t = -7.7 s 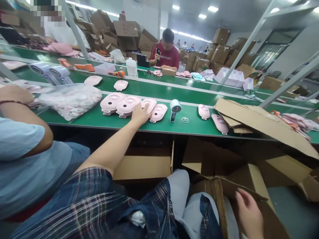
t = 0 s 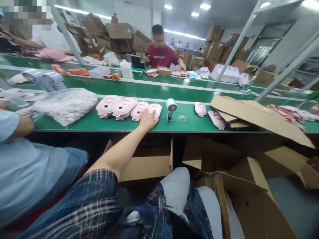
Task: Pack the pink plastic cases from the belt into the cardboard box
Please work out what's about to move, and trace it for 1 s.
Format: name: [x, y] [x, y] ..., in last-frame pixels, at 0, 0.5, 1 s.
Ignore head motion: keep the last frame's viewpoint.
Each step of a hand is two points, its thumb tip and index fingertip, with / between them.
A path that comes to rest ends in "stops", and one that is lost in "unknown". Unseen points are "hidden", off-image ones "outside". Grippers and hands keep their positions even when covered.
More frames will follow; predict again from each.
pink plastic case: [155, 111] [149, 120] [198, 172]
left hand: [159, 119]/[154, 110] [147, 127]/[145, 120] [190, 199]/[194, 179]

